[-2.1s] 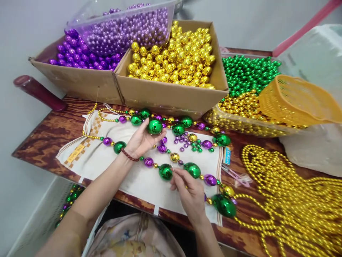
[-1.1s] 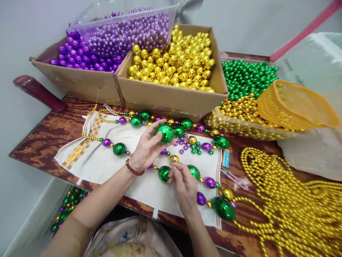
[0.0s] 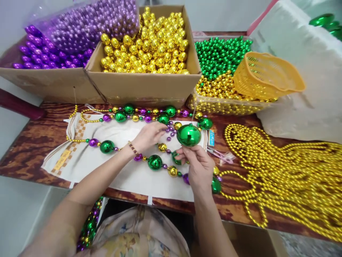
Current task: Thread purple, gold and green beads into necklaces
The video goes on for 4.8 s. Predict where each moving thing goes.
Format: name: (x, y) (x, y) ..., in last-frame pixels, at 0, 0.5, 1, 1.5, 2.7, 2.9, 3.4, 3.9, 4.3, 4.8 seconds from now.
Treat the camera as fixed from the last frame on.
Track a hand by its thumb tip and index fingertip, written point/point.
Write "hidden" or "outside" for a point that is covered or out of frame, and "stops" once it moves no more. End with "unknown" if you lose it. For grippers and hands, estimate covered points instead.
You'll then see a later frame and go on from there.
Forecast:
large green bead: (189, 135) (183, 141) (165, 147) (164, 147) (137, 136) stops
gold oval bead: hidden hidden hidden hidden hidden hidden hidden hidden (140, 50) (134, 110)
long beading needle: (193, 119) (183, 120) (152, 131) (151, 130) (260, 93) (259, 71) (183, 103) (154, 130) (155, 134) (148, 139)
purple, gold and green bead necklace: (168, 167) (166, 166) (162, 164) (162, 165) (166, 168) (166, 168) (159, 160) (149, 158) (149, 158) (154, 156)
left hand: (169, 136)/(173, 132) (171, 137)/(174, 137) (142, 116)/(145, 114) (142, 116)/(141, 117) (187, 120)/(184, 131) (169, 126)/(167, 131) (133, 128)/(137, 129) (144, 70)/(144, 65) (145, 61)/(147, 51) (129, 103)/(135, 103)
right hand: (184, 148)/(182, 150) (180, 153)/(178, 156) (170, 157)/(169, 164) (169, 157)/(167, 162) (208, 104)/(205, 106) (209, 101)/(201, 111) (175, 124)/(171, 128) (154, 147)/(148, 147) (156, 149)/(151, 149) (154, 154)/(148, 150)

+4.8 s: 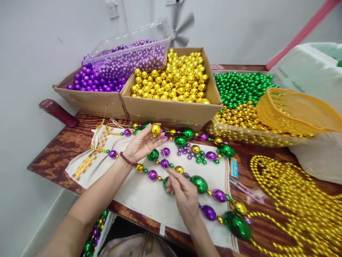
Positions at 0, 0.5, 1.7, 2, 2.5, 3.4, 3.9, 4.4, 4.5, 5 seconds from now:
gold oval bead: (156, 130) (157, 132) (163, 148) (164, 162) (176, 171) (160, 163) (159, 162) (151, 149) (150, 149) (145, 149)
long beading needle: (166, 159) (165, 160) (166, 159) (172, 157) (179, 154) (151, 150) (147, 148) (160, 127) (162, 128) (178, 136)
purple, gold and green bead necklace: (171, 178) (170, 179) (193, 192) (198, 193) (204, 195) (183, 186) (184, 188) (163, 180) (163, 180) (166, 178)
left hand: (152, 124)/(158, 125) (154, 127)/(158, 124) (164, 146)/(168, 139) (178, 146)/(180, 144) (203, 162)/(200, 164) (137, 132)/(141, 131) (139, 133)/(143, 132) (158, 138)/(158, 142) (164, 142)/(162, 146) (169, 141)/(168, 145)
right hand: (171, 176)/(165, 170) (169, 176)/(163, 171) (169, 167)/(162, 167) (174, 173)/(168, 176) (178, 180)/(173, 183) (162, 173)/(157, 171) (160, 171)/(156, 168) (159, 151)/(163, 139) (165, 143)/(165, 138) (185, 127)/(183, 132)

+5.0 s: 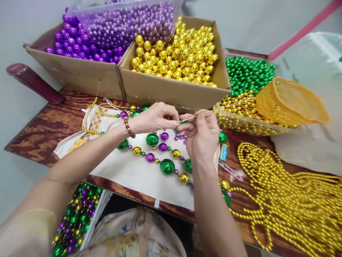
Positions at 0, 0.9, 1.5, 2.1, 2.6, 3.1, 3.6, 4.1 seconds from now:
gold oval bead: (144, 132) (135, 132) stops
purple, gold and green bead necklace: (171, 161) (170, 161) (171, 162) (159, 155) (158, 154) (138, 157) (122, 162) (105, 186)
left hand: (177, 124)/(176, 129) (133, 121)/(133, 120) (133, 118)/(132, 119) (123, 117)/(124, 121) (100, 96)/(101, 95) (74, 83)/(74, 87) (67, 124)/(75, 130) (49, 106)/(59, 117)
right hand: (197, 110)/(192, 115) (235, 157)/(231, 157) (218, 154)/(214, 154) (144, 117)/(148, 122) (130, 105)/(132, 110) (105, 96)/(106, 96) (80, 97)/(102, 107) (37, 33)/(92, 75)

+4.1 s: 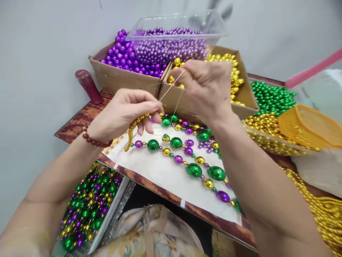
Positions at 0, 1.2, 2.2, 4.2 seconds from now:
left hand: (164, 108)/(161, 116) (150, 113)/(149, 115) (158, 126)/(156, 129) (149, 129)/(147, 133)
right hand: (169, 66)/(175, 89) (181, 120)/(175, 117) (157, 121)/(153, 118) (206, 138)/(209, 135)

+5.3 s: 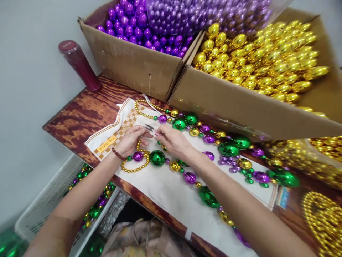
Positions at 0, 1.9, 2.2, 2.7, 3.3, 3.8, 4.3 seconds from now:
purple, gold and green bead necklace: (203, 191) (221, 197) (212, 199) (203, 192) stops
pink thread snips: (153, 131) (282, 217) stops
left hand: (149, 130)/(147, 132) (160, 135)/(154, 139) (162, 137)/(155, 142) (152, 137)/(150, 140) (153, 134)/(152, 139) (155, 138)/(154, 140) (161, 134)/(159, 138)
right hand: (157, 135)/(157, 138) (287, 199)/(266, 192) (166, 136)/(158, 133) (157, 145)/(157, 150) (155, 138)/(156, 141) (156, 144)/(155, 148) (154, 141)/(153, 142)

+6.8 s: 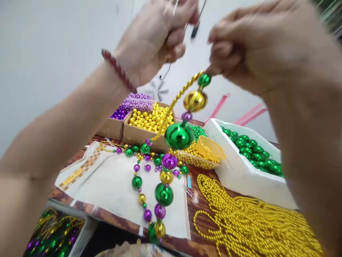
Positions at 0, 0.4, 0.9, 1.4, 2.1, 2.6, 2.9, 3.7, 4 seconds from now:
large green bead: (178, 136) (173, 160) (184, 172) (208, 134) (230, 110) (265, 112) (223, 103) (148, 170) (142, 177)
small purple bead: (186, 116) (176, 145) (184, 151) (213, 116) (251, 83) (272, 86) (232, 88) hidden hidden
gold oval bead: (195, 101) (180, 133) (187, 137) (224, 105) (282, 53) (289, 63) (245, 72) hidden hidden
small green bead: (204, 80) (183, 118) (187, 118) (243, 81) (314, 13) (310, 31) hidden hidden hidden
purple, gold and green bead necklace: (160, 168) (160, 185) (161, 187) (166, 184) (196, 173) (199, 165) (195, 168) (162, 181) (157, 181)
left hand: (187, 9)/(191, 15) (183, 49)/(175, 64) (162, 101)/(169, 109) (255, 91)/(243, 99) (324, 9)/(283, 33) outside/(297, 26) (285, 40)/(262, 47) (171, 155)/(168, 155) (164, 159)/(161, 159)

